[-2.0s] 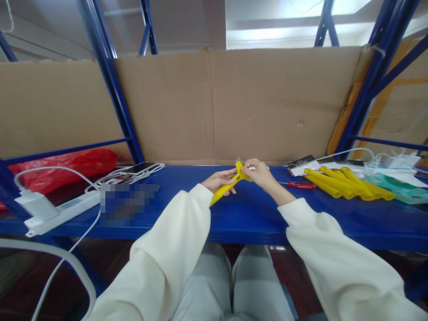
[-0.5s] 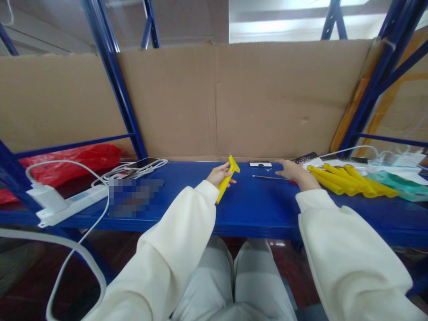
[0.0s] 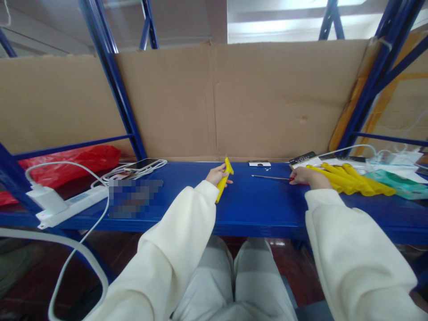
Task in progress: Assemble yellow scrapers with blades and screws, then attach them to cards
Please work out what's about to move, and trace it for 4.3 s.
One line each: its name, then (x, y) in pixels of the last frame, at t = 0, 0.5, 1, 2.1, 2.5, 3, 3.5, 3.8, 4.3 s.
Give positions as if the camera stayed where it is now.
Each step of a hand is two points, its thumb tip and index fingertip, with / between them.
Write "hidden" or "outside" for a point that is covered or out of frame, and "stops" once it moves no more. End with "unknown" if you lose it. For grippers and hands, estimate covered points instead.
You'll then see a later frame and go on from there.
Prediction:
red-handled screwdriver: (281, 179) (269, 167) (263, 168) (263, 169) (263, 169) (264, 169) (262, 177) (264, 180) (277, 180)
right hand: (290, 183)/(288, 182) (274, 173)/(276, 171) (267, 172)/(269, 170) (268, 173)/(270, 171) (268, 173)/(270, 170) (268, 173)/(270, 171) (270, 181)/(269, 180) (271, 182)/(269, 180) (241, 181)/(242, 182)

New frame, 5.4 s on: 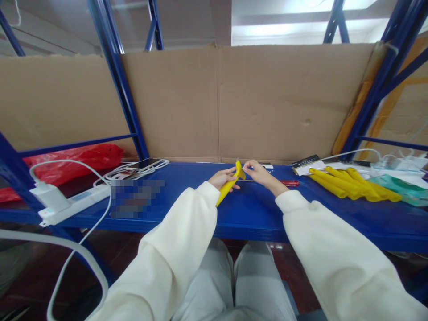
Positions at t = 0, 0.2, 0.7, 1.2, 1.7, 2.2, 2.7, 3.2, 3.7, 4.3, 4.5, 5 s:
red-handled screwdriver: (280, 183) (280, 183) (280, 183) (280, 183) (266, 181) (266, 174) (266, 168) (267, 169) (267, 169) (266, 170) (265, 169) (262, 172)
left hand: (238, 178)/(237, 164) (240, 178)/(241, 164) (240, 180)/(244, 165) (240, 177)/(241, 162) (232, 170)/(226, 160) (229, 174)/(226, 161) (231, 175)/(228, 165) (232, 177)/(229, 165) (232, 176)/(229, 165) (234, 174)/(231, 165) (232, 176)/(229, 164) (231, 175)/(226, 163)
right hand: (242, 167)/(243, 170) (242, 167)/(243, 169) (241, 167)/(245, 164) (241, 166)/(246, 159) (271, 183)/(272, 180) (276, 176)/(276, 175) (275, 171)/(274, 170) (275, 171)/(275, 170) (275, 171)/(274, 169) (275, 172)/(274, 170) (275, 171)/(273, 170) (271, 174)/(272, 173)

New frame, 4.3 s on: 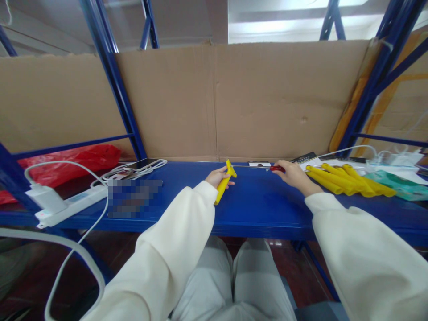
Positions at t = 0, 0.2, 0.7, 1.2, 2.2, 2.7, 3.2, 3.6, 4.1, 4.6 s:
right hand: (273, 169)/(272, 168) (273, 169)/(271, 168) (269, 172)/(269, 171) (270, 172)/(270, 170) (267, 176)/(268, 172) (266, 174)/(268, 172) (267, 177)/(267, 173) (266, 175)/(266, 174) stops

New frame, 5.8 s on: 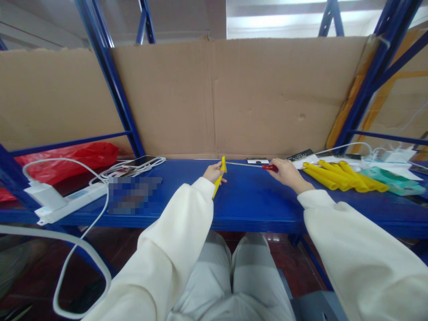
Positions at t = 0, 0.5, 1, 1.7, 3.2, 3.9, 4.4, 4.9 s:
red-handled screwdriver: (257, 166) (257, 166) (256, 166) (256, 168) (261, 172) (266, 175) (271, 175) (271, 173)
left hand: (224, 172)/(222, 160) (223, 172)/(222, 159) (226, 170)/(222, 159) (225, 171)/(222, 159) (227, 177)/(217, 160) (227, 173)/(213, 159) (219, 167)/(217, 159) (211, 162)/(216, 163)
right hand: (268, 169)/(268, 168) (266, 169)/(266, 163) (267, 170)/(267, 167) (266, 170)/(266, 169) (271, 174)/(272, 172) (276, 178)/(277, 176) (283, 177)/(283, 176) (279, 177)/(279, 173)

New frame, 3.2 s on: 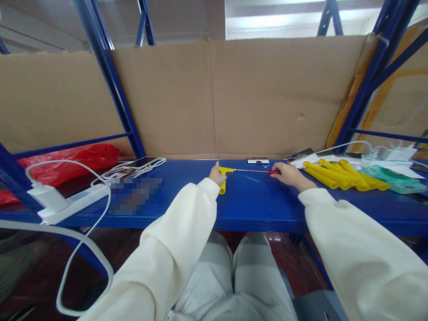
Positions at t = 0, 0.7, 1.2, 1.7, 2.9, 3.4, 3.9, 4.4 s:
red-handled screwdriver: (261, 171) (267, 174) (272, 174) (272, 173) (264, 172) stops
black and white packaging card: (258, 160) (258, 160) (258, 160) (258, 160) (256, 162) (255, 161) (256, 159) (264, 142)
left hand: (227, 177)/(217, 160) (227, 173)/(214, 159) (220, 167)/(217, 159) (212, 162)/(216, 163) (225, 159)/(227, 164) (226, 160)/(229, 165) (227, 162)/(230, 167) (225, 163)/(228, 169)
right hand: (272, 173)/(273, 172) (276, 177)/(278, 175) (284, 176)/(283, 175) (280, 177)/(280, 172) (256, 162)/(270, 153) (261, 160)/(268, 156) (258, 160)/(264, 158) (267, 144)/(277, 139)

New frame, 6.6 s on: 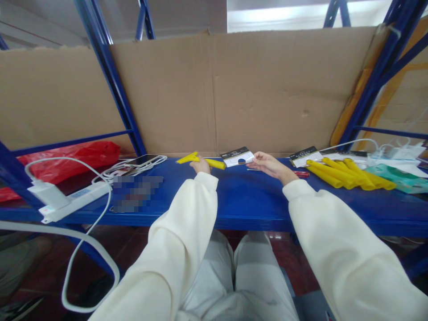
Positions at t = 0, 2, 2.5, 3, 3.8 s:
yellow scraper: (203, 161) (237, 163) (243, 172) (247, 178) (245, 176)
left hand: (200, 154)/(202, 156) (224, 156)/(223, 157) (222, 151)/(230, 156) (225, 152)/(230, 154) (230, 160)/(229, 157)

